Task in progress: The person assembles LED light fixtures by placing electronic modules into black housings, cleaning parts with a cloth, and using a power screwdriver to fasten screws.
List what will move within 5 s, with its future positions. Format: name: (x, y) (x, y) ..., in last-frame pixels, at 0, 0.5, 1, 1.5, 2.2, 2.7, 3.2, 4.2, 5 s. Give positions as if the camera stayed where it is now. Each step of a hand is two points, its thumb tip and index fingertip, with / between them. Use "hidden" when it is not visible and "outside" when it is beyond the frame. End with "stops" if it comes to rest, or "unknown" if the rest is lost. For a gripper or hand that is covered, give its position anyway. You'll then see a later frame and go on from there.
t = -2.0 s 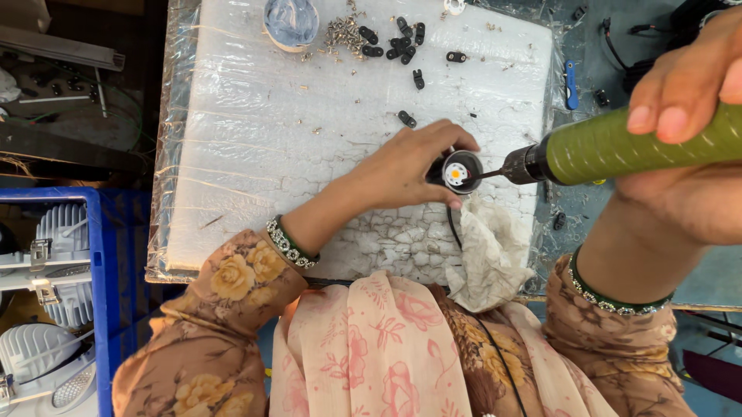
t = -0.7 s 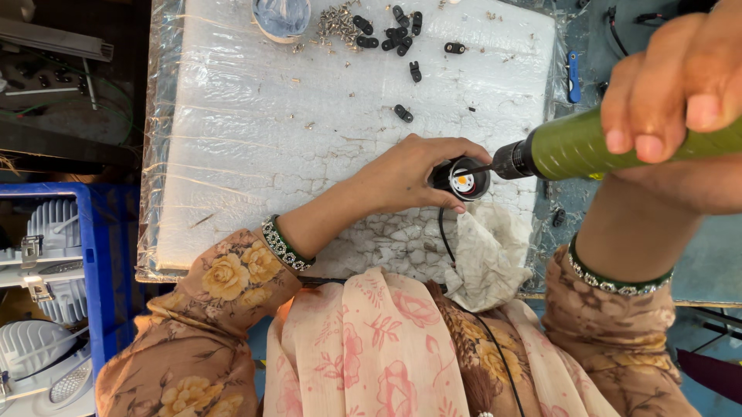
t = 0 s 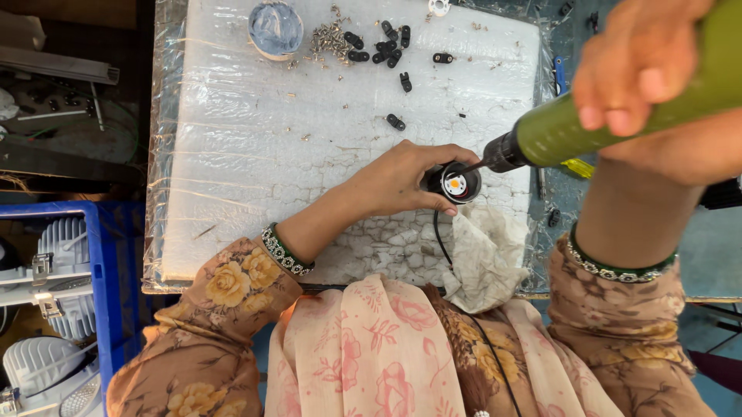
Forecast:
green power screwdriver: (614, 104) (618, 107) (622, 113) (653, 112) outside (728, 34) outside stops
black LED housing with cable: (456, 182) (455, 180) (455, 180) (452, 178) (417, 122) (446, 155) (463, 163) (459, 169) (462, 172)
white cleaning cloth: (485, 258) (485, 258) (485, 258) (485, 258) (155, 114) (303, 166) (303, 166) (625, 126) (649, 137)
white plastic LED holder ring: (454, 184) (454, 184) (454, 184) (454, 184) hidden hidden (464, 165) (467, 174) hidden
left hand: (455, 218)/(477, 159) (453, 217)/(476, 159) (451, 215)/(476, 159) (454, 219)/(478, 156) (403, 91)/(432, 113) (445, 125)/(457, 143) (466, 203)/(472, 130) (463, 206)/(469, 141) (470, 200)/(479, 138)
right hand: outside/(672, 68) outside/(657, 75) outside/(647, 67) outside/(729, 79) outside (740, 9)/outside (711, 8)/outside (600, 163)/(616, 149) (471, 177)/(475, 171)

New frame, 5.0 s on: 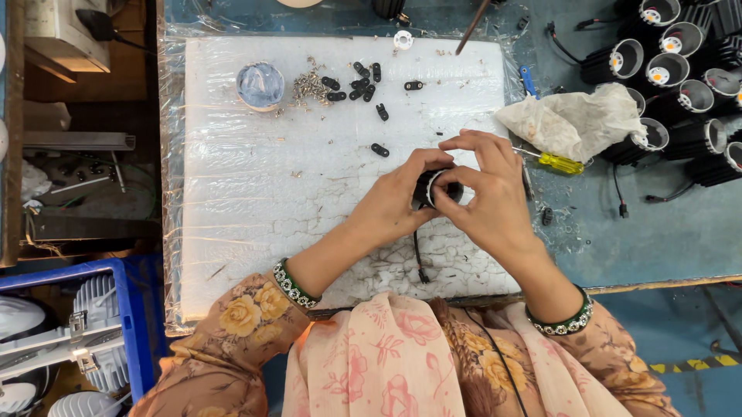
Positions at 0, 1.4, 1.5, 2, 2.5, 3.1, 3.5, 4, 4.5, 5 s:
black LED housing with cable: (434, 189) (447, 194) (445, 191) (432, 180) (419, 169) (448, 211) (451, 213) (440, 210) (435, 208) (450, 211)
white plastic LED holder ring: hidden hidden hidden (431, 181) (439, 194) (448, 207) (450, 209) (447, 207) (448, 205) (532, 171)
left hand: (446, 213)/(443, 157) (457, 219)/(451, 161) (454, 216)/(451, 156) (441, 205)/(435, 151) (414, 170)/(426, 149) (454, 243)/(460, 185) (455, 241)/(461, 186) (450, 238)/(456, 185) (442, 235)/(450, 182) (452, 245)/(462, 187)
right hand: (442, 192)/(444, 187) (457, 185)/(458, 178) (454, 185)/(455, 178) (487, 167)/(476, 163) (475, 179)/(464, 177) (456, 207)/(449, 189) (448, 235)/(443, 219) (456, 227)/(458, 205) (455, 218)/(455, 204) (535, 184)/(526, 178)

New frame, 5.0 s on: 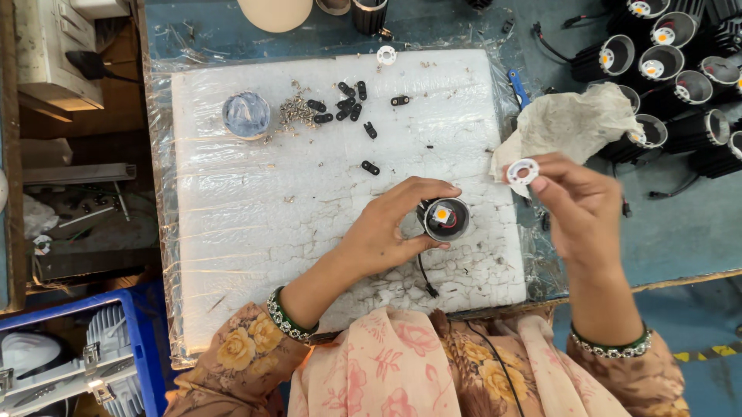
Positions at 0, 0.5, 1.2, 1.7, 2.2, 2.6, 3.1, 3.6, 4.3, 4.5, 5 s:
black LED housing with cable: (444, 218) (444, 218) (433, 220) (428, 219) (440, 214) (432, 215) (434, 215) (433, 215) (434, 217) (434, 217) (430, 212)
white cleaning cloth: (566, 127) (566, 127) (566, 127) (566, 127) (557, 129) (560, 126) (576, 169) (520, 208) (501, 224) stops
white plastic LED holder ring: (523, 173) (470, 162) (412, 32) (424, 32) stops
left hand: (448, 252)/(454, 192) (448, 251)/(453, 191) (439, 250)/(441, 194) (433, 250)/(437, 195) (443, 246)/(451, 189) (440, 247)/(444, 192) (441, 247)/(445, 191) (438, 241)/(448, 189) (439, 246)/(447, 190) (438, 245)/(446, 192) (435, 239)/(444, 188)
right hand: (530, 184)/(521, 177) (486, 168)/(475, 165) (427, 37)/(429, 36) (480, 50)/(492, 27) (620, 127)/(630, 120) (613, 122)/(630, 113) (555, 183)/(559, 178) (448, 247)/(452, 212) (461, 229)/(444, 217) (459, 233)/(444, 218) (452, 233)/(448, 215)

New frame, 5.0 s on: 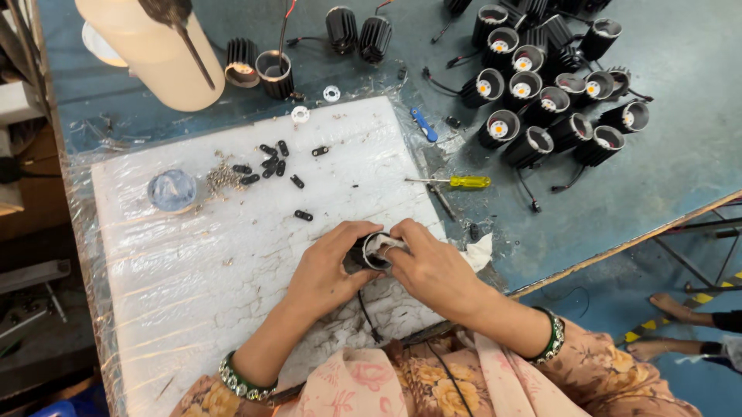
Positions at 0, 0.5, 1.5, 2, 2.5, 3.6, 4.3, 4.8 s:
white cleaning cloth: (435, 248) (459, 253) (440, 269) (416, 269) (410, 267) (512, 171) (513, 191) (513, 191)
right hand: (396, 266)/(388, 250) (467, 233)/(458, 230) (445, 242)/(439, 224) (421, 254)/(398, 250) (415, 264)/(393, 256) (466, 209)/(470, 176) (415, 260)/(411, 245) (415, 259)/(411, 245)

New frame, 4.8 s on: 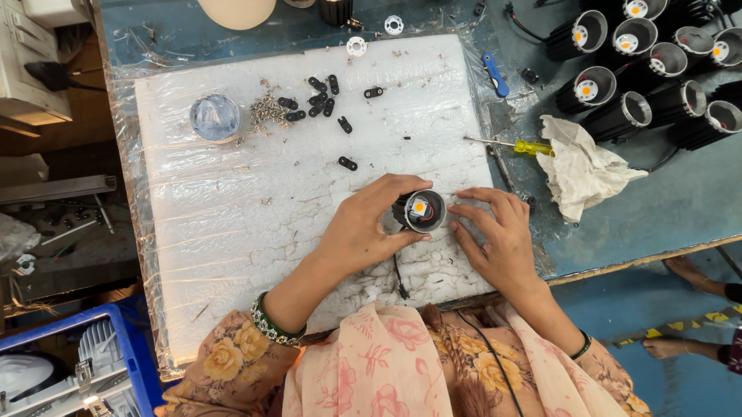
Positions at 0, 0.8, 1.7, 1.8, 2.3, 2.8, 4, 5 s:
black LED housing with cable: (421, 210) (423, 217) (441, 228) (461, 236) (733, 248) outside hidden outside
left hand: (426, 242)/(427, 183) (430, 246)/(431, 193) (445, 256)/(442, 199) (468, 267)/(470, 209) (494, 264)/(504, 221) (452, 247)/(462, 220) (425, 243)/(429, 220) (437, 248)/(445, 229)
right hand: (454, 224)/(453, 208) (459, 228)/(459, 212) (445, 278)/(461, 210) (457, 269)/(471, 213) (687, 240)/outside (738, 235)/outside unknown

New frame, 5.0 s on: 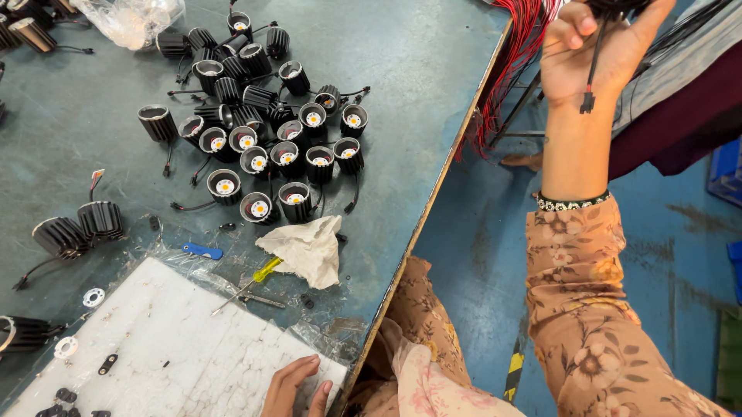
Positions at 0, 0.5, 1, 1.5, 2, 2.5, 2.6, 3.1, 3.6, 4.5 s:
black LED housing with cable: (614, 6) (610, 11) (597, 15) (594, 21) (596, 22) (564, 36) (521, 56) (411, 202) (392, 222) (372, 215)
left hand: (326, 382)/(316, 363) (327, 384)/(317, 365) (328, 382)/(319, 363) (329, 381)/(320, 363) (330, 381)/(320, 362) (329, 380)/(321, 361) (329, 381)/(320, 362) (332, 377)/(323, 358) (335, 376)/(325, 356) outside
right hand: outside/(613, 8) (648, 0)/(591, 18) (638, 8)/(579, 35) (636, 14)/(569, 33) (637, 16)/(573, 41) (595, 42)/(539, 51) (534, 75)/(517, 68) (385, 216)/(423, 177) (371, 247)/(401, 202) (367, 231)/(369, 198)

